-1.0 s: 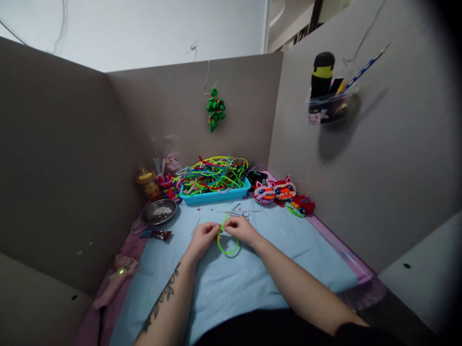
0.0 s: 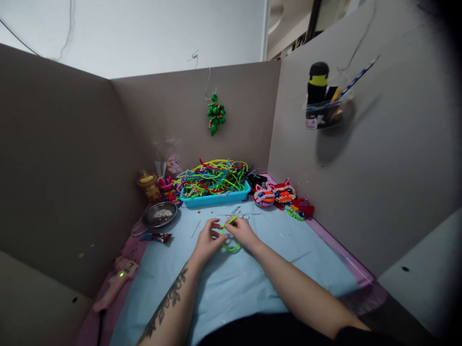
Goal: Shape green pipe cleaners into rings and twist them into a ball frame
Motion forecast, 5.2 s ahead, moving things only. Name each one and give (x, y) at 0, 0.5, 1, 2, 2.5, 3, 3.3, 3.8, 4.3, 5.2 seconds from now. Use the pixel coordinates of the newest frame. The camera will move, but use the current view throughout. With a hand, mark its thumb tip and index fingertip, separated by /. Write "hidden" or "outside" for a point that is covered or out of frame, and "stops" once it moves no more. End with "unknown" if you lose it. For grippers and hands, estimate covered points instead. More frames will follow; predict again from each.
left hand: (226, 235)/(220, 222) (221, 233)/(225, 230) (225, 233)/(225, 238) (221, 235)/(226, 232) (222, 235)/(224, 229) (219, 228)/(221, 224) (221, 228)/(222, 226) (221, 229)/(224, 234) stops

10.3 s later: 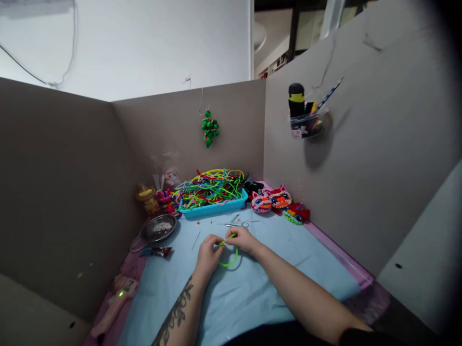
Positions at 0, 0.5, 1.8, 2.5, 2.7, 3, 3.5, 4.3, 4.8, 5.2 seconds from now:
light green pipe cleaner: (229, 253) (229, 251) (227, 251) (224, 249) (227, 250) (227, 251) (224, 252) (224, 243) (225, 244) (221, 247)
right hand: (226, 242)/(227, 242) (226, 240)/(227, 240) (225, 238)/(226, 239) (226, 237)/(224, 239) (225, 242)/(227, 242) (224, 248)/(225, 246) (226, 241)/(225, 244) (225, 237)/(224, 226) (225, 239)/(223, 229) (225, 244)/(221, 237)

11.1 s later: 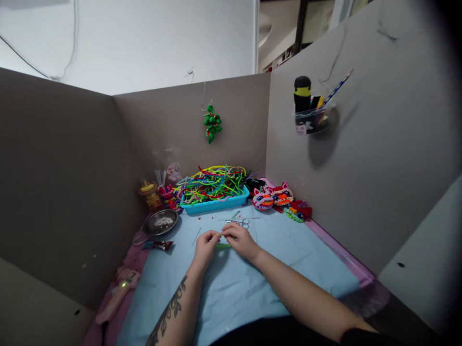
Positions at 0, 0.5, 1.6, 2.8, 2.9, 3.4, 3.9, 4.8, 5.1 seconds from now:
light green pipe cleaner: (222, 241) (225, 239) (220, 240) (223, 248) (223, 248) (220, 251) (221, 248) (224, 241) (224, 240)

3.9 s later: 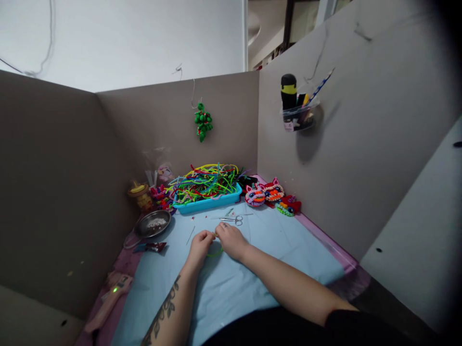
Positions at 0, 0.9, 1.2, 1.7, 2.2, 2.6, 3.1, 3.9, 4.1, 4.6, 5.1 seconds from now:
light green pipe cleaner: (214, 246) (218, 239) (217, 239) (220, 247) (218, 246) (219, 243) (217, 242) (218, 241) (219, 239) (217, 233) (215, 236)
left hand: (214, 234)/(214, 240) (211, 230)/(212, 233) (213, 234)/(213, 238) (214, 236)/(213, 242) (211, 236)/(211, 241) (210, 232)/(212, 235) (210, 232)/(208, 239) (211, 231)/(210, 237) (212, 230)/(212, 231) (209, 231)/(208, 230) (207, 229)/(205, 229)

